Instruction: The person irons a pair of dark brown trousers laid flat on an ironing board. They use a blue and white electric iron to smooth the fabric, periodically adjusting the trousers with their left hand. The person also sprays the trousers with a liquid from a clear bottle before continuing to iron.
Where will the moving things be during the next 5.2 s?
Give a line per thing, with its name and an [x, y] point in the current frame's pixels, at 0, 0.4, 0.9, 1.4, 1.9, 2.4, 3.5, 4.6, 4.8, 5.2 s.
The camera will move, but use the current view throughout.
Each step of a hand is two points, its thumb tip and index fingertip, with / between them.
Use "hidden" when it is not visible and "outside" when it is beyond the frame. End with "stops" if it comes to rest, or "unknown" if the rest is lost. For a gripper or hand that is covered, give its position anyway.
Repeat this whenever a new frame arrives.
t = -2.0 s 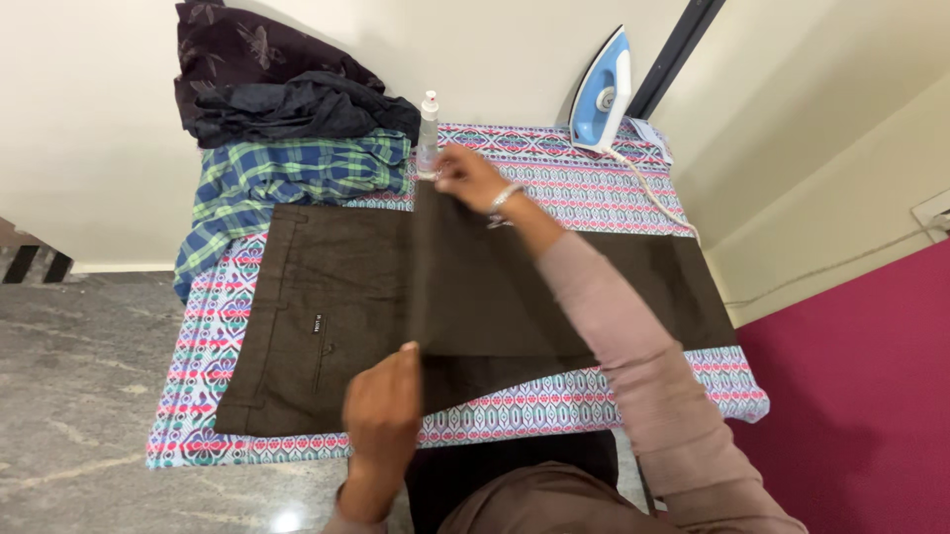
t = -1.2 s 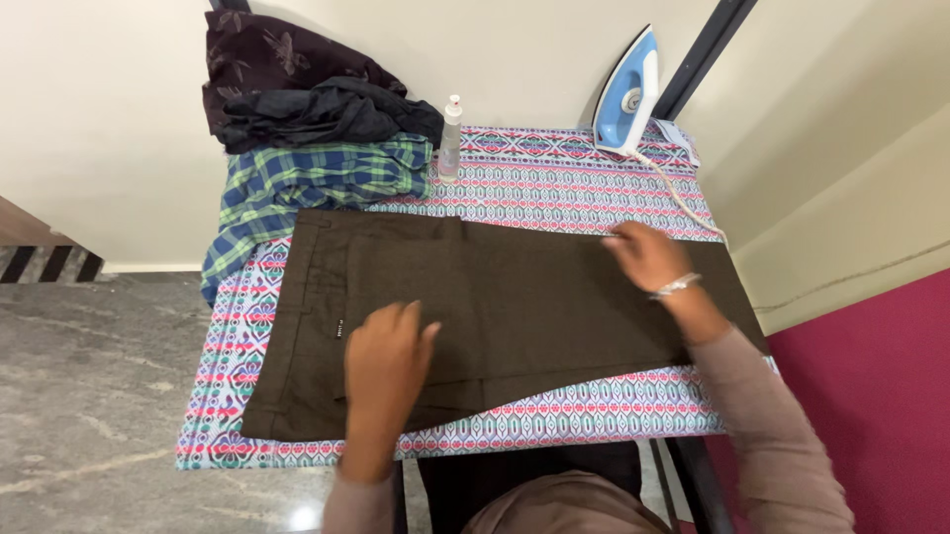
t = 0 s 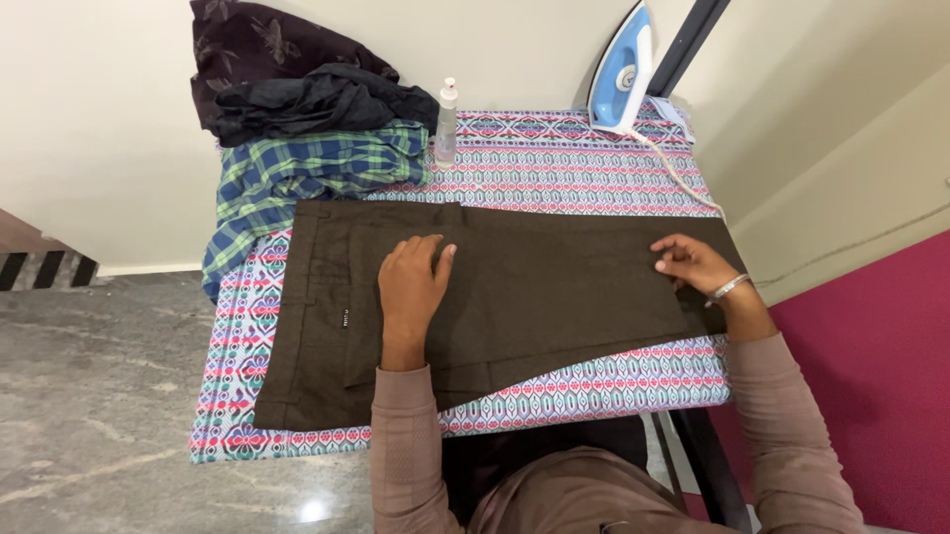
left hand: [451, 247]/[439, 238] [450, 251]/[438, 240] [490, 281]/[469, 239] [495, 283]/[471, 239] [499, 286]/[476, 240] [403, 241]/[376, 227] [385, 246]/[371, 265] [409, 267]/[400, 249] [402, 253]/[393, 233] [409, 254]/[400, 229]
right hand: [658, 267]/[652, 253] [663, 277]/[651, 259] [654, 268]/[665, 239] [657, 262]/[660, 240] [698, 259]/[687, 228] [715, 257]/[709, 228] [714, 270]/[706, 246] [714, 248]/[721, 238] [712, 250]/[712, 240] [727, 249]/[722, 240]

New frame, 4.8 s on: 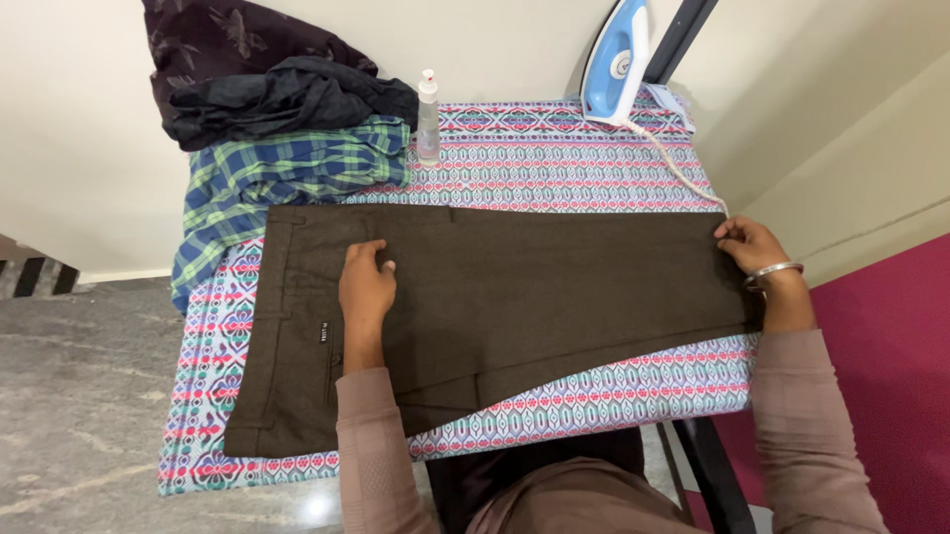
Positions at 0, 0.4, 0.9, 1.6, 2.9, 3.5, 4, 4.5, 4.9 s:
left hand: [391, 261]/[381, 241] [398, 262]/[388, 236] [406, 292]/[377, 250] [537, 289]/[520, 239] [561, 333]/[534, 275] [496, 306]/[446, 259] [503, 274]/[470, 235] [473, 214]/[445, 184] [476, 152]/[454, 120]
right hand: [717, 241]/[716, 231] [732, 240]/[727, 230] [732, 249]/[726, 236] [631, 285]/[628, 246] [572, 321]/[569, 266] [641, 275]/[652, 231] [634, 289]/[637, 244] stops

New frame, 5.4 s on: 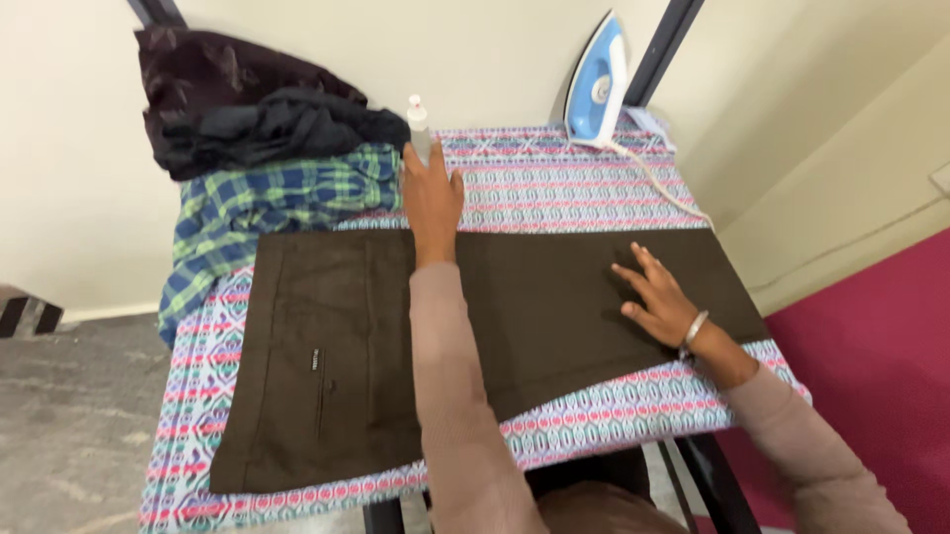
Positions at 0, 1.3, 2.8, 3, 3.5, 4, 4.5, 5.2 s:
clear spray bottle: [419, 136] [600, 334] hidden [770, 322] [627, 304] [746, 288] [563, 254] [593, 290]
left hand: [458, 172]/[436, 141] [425, 294]/[409, 270] [426, 291]/[411, 267] [426, 288]/[410, 265] [426, 290]/[412, 265] [425, 290]/[411, 265] [429, 292]/[414, 267] [470, 305]/[462, 283]
right hand: [621, 307]/[617, 265] [585, 343]/[572, 324] [753, 290]/[749, 257] [753, 321]/[746, 286] [625, 325]/[599, 296] [743, 297]/[732, 260] [563, 267]/[545, 235] [622, 267]/[593, 254]

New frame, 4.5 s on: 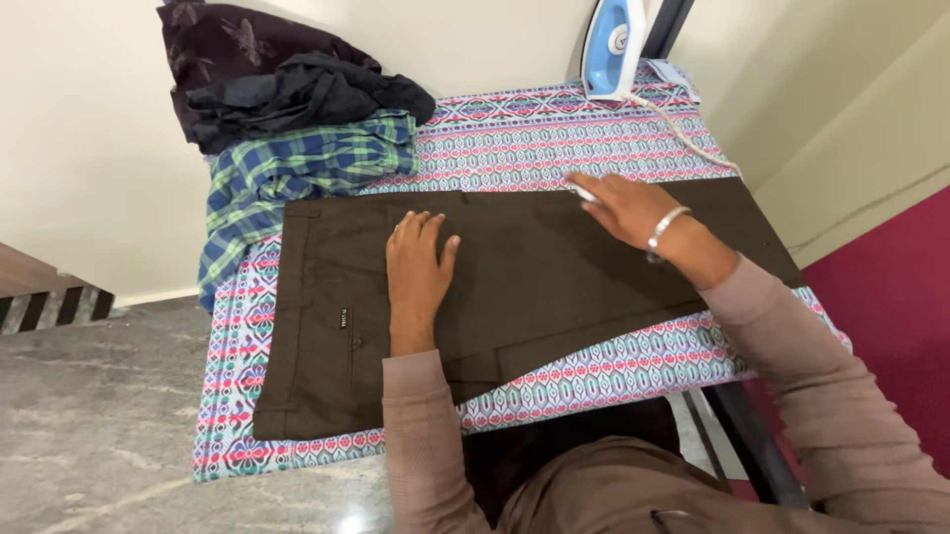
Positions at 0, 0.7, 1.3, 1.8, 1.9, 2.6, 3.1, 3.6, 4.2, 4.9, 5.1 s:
clear spray bottle: [588, 194] [620, 227] [619, 230] [598, 204] [582, 185] [439, 84] [435, 92] [428, 99] stops
left hand: [457, 240]/[442, 217] [498, 250]/[489, 230] [624, 273]/[597, 235] [603, 238]/[580, 215] [588, 220]/[562, 199] [451, 112]/[427, 95] [446, 119]/[423, 104] [460, 146]/[433, 127] [479, 217]/[463, 191] [477, 241]/[458, 218] [475, 244]/[455, 227]
right hand: [589, 209]/[570, 177] [648, 201]/[619, 192] [645, 223]/[627, 198] [658, 200]/[640, 172] [652, 211]/[642, 181] [600, 305]/[589, 280] [596, 276]/[580, 259] [627, 228]/[620, 208] [629, 72]/[655, 51] [635, 40]/[645, 38] [639, 30]/[638, 37]

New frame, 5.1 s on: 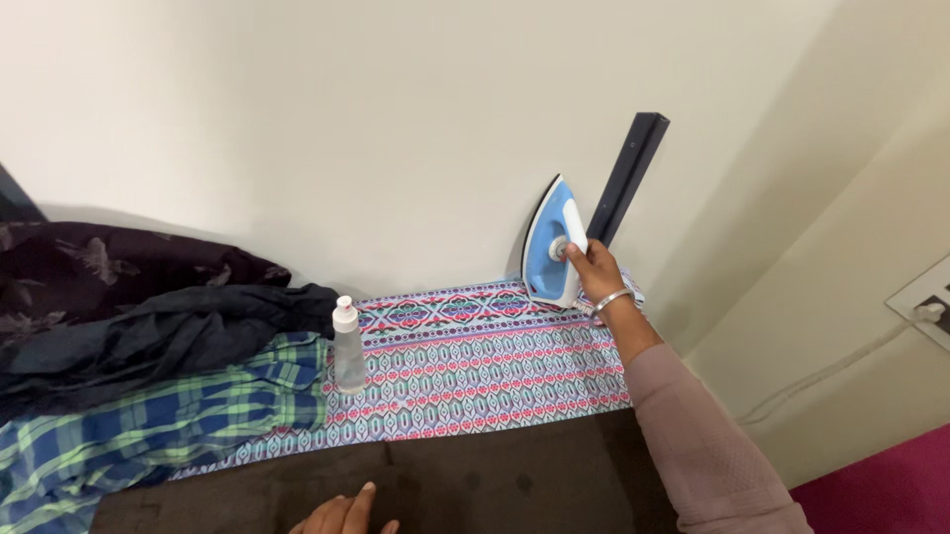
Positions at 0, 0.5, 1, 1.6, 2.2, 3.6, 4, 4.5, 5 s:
blue and white electric iron: [555, 246] [641, 263] outside outside outside outside outside outside outside
left hand: [391, 513]/[364, 488] [375, 514]/[361, 477] [380, 498]/[356, 443] outside/[339, 499] outside/[335, 514] outside/[339, 511] outside/[337, 515] outside/[337, 515] outside/[331, 515]
right hand: [569, 247]/[569, 252] [688, 246]/[670, 251] outside/[663, 512] outside [375, 524]/[414, 481] outside outside outside outside

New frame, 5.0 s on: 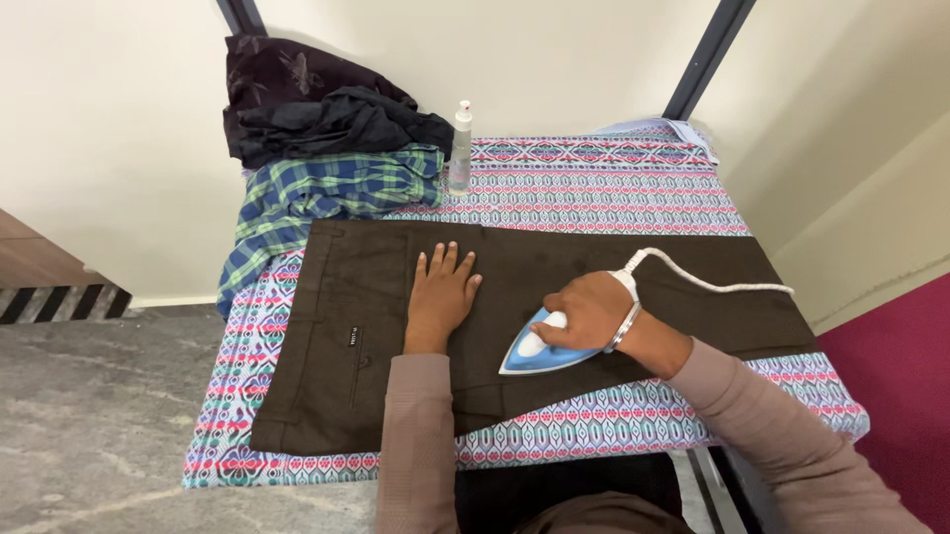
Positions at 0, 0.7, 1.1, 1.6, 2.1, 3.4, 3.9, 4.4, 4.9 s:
blue and white electric iron: [558, 334] [660, 311] [569, 355] [682, 318] [581, 357] [550, 282] [587, 316] [582, 372] [682, 318]
left hand: [478, 276]/[470, 252] [480, 280]/[472, 255] [479, 278]/[471, 254] [481, 279]/[474, 254] [483, 277]/[475, 252] [479, 278]/[474, 251] [486, 281]/[485, 256] [491, 284]/[484, 258] [509, 317]/[488, 262]
right hand: [536, 328]/[559, 318] [636, 291]/[657, 286] [539, 340]/[567, 335] [659, 299]/[685, 299] [554, 341]/[585, 337] [522, 248]/[550, 240] [564, 313]/[589, 296] [567, 385]/[591, 356] [673, 305]/[675, 276]

